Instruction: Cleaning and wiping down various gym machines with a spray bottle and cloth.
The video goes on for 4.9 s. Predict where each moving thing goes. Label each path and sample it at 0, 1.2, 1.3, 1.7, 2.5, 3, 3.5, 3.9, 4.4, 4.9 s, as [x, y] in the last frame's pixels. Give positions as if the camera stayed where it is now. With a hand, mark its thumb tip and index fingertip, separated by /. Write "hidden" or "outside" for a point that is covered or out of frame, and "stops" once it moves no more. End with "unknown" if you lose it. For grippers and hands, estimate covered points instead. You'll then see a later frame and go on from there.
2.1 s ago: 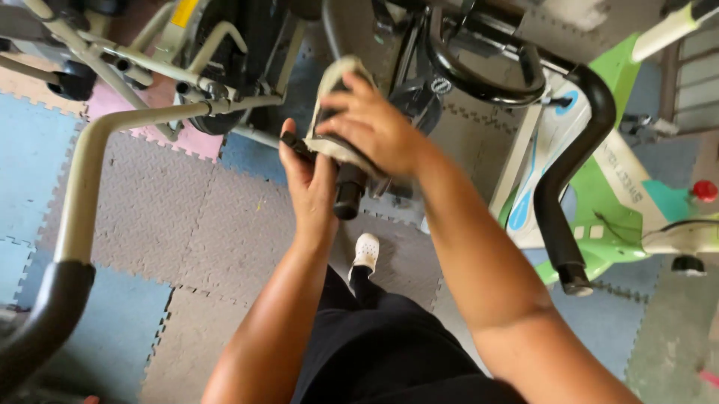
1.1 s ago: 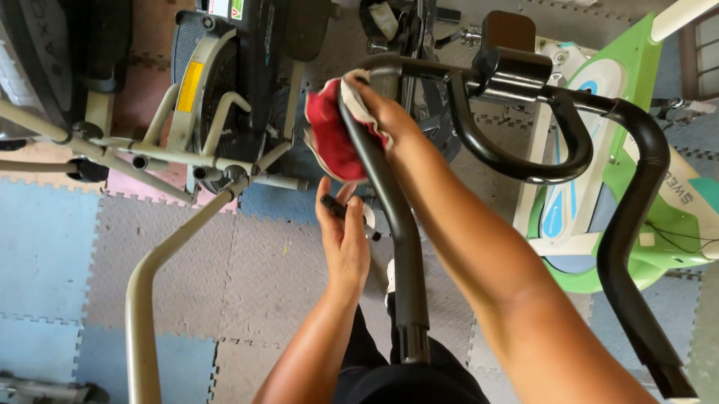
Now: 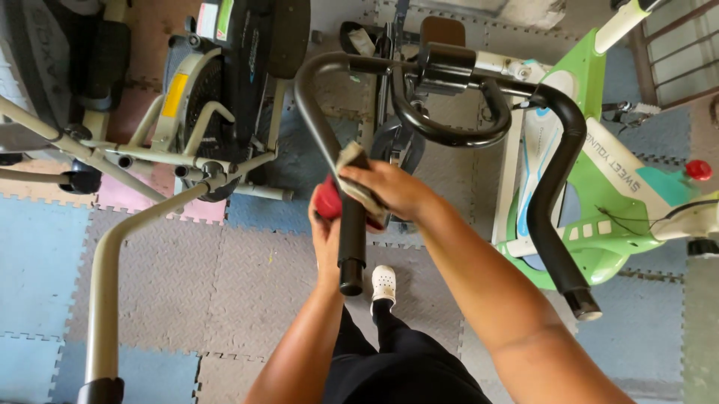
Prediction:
red, black and beige cloth: [349, 189] [336, 81] [351, 58] [372, 81] [373, 138] [375, 133] [398, 150] [439, 101] [427, 101] [431, 92]
white spray bottle with black nozzle: hidden [326, 200] [327, 194] [340, 190] [370, 182] [368, 191] [377, 184] [400, 177] [403, 170] [399, 169]
left hand: [342, 209]/[325, 193] [345, 200]/[327, 178] [350, 196]/[332, 172] [360, 200]/[343, 173] [360, 151]/[358, 129] [349, 133]/[374, 140] [378, 119]/[385, 132] [403, 117]/[408, 134] [403, 112]/[405, 130] [404, 117]/[401, 127]
right hand: [348, 170]/[343, 178] [381, 70]/[366, 63] [405, 43]/[392, 36] [343, 118]/[370, 86] [378, 154]/[361, 118] [363, 131]/[352, 102] [376, 144]/[375, 117] [441, 137]/[420, 114] [424, 89]/[445, 69] [433, 77]/[442, 69]

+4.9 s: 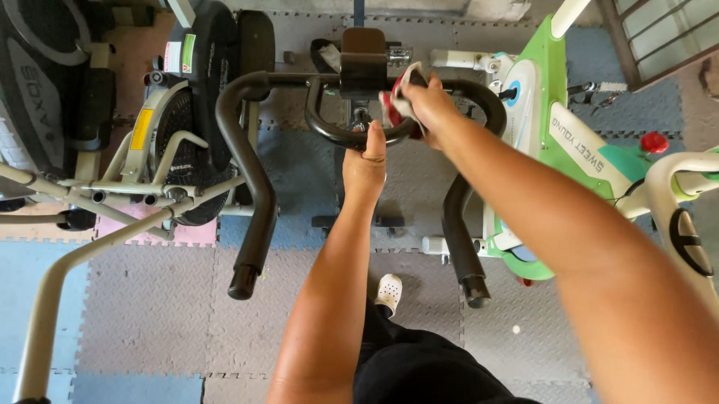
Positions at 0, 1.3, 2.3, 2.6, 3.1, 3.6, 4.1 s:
red, black and beige cloth: [404, 99] [402, 88] [418, 116] [440, 96] [428, 120] [437, 109] [429, 104]
white spray bottle with black nozzle: [380, 175] [346, 167] [352, 162] [352, 159] [353, 164] [352, 164] [340, 186]
left hand: [377, 126]/[378, 135] [377, 142]/[375, 147] [372, 151]/[373, 150] [371, 148]/[374, 148] [371, 154]/[373, 152] [368, 156]/[372, 155] [386, 154]/[376, 158]
right hand: [403, 84]/[413, 76] [407, 97]/[401, 77] [401, 102]/[405, 102] [419, 140]/[408, 91] [408, 120]/[415, 109] [407, 101]/[412, 103] [408, 98]/[410, 93]

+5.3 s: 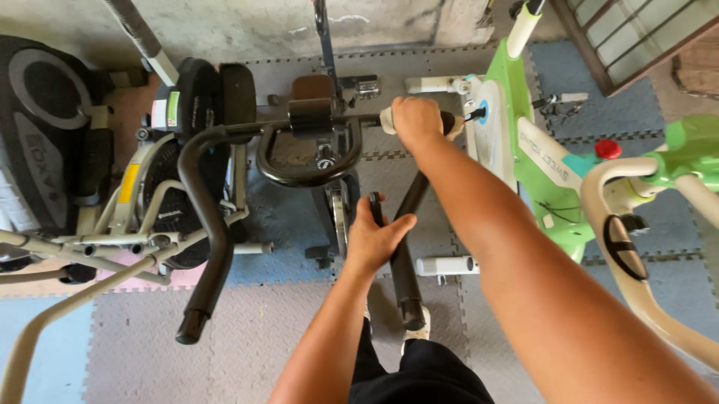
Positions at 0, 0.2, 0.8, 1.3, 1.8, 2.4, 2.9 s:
red, black and beige cloth: [427, 121] [400, 127] [432, 158] [416, 159] [404, 158] [449, 344] [375, 270]
white spray bottle with black nozzle: [375, 211] [370, 205] [366, 212] [361, 208] [323, 250] [353, 237] hidden
left hand: [412, 218]/[381, 199] [405, 214]/[378, 198] [399, 219]/[373, 200] [398, 209]/[369, 195] [332, 235]/[320, 229] [359, 219]/[365, 217] [357, 221]/[373, 202]
right hand: [410, 113]/[412, 108] [385, 130]/[395, 113] [421, 136]/[418, 130] [415, 147]/[415, 148] [405, 133]/[398, 141] [453, 333]/[431, 320] [355, 245]/[329, 229]

